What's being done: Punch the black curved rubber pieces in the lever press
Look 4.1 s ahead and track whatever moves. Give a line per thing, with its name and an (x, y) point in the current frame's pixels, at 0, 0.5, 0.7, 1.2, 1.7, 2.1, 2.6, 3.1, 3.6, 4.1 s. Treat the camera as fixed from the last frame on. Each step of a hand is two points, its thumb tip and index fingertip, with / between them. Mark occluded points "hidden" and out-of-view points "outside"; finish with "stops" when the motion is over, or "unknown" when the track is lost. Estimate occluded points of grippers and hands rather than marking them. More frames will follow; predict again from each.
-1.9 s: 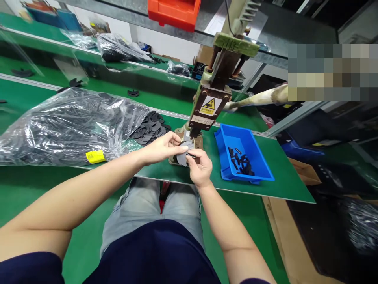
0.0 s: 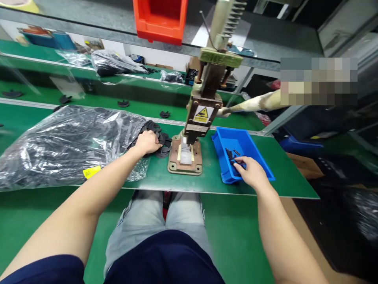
black curved rubber piece: (158, 140) (157, 143) (158, 144) (159, 148) (188, 169) (189, 168) (186, 148) (184, 148) hidden hidden
small black insert piece: hidden hidden hidden (243, 142) (197, 170) (196, 168) hidden hidden hidden hidden
tape-wrapped press lever: (272, 101) (272, 101) (272, 101) (272, 101) (272, 101) (272, 101) (291, 99) (233, 146) (229, 143) (230, 143)
right hand: (235, 165)/(235, 160) (234, 157)/(238, 154) (233, 154)/(237, 151) (237, 142)/(238, 140) (199, 173)/(203, 158) (199, 173)/(199, 159) outside/(290, 71) (228, 167)/(230, 173) (226, 170)/(225, 173) (226, 170)/(226, 174)

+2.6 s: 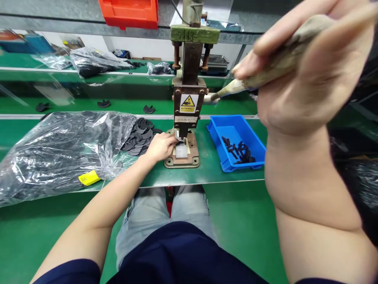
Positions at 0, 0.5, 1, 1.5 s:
tape-wrapped press lever: (275, 67) (222, 132) (218, 130) (219, 129)
left hand: (174, 144)/(177, 143) (175, 143)/(179, 144) (156, 147)/(156, 142) (161, 144)/(159, 144)

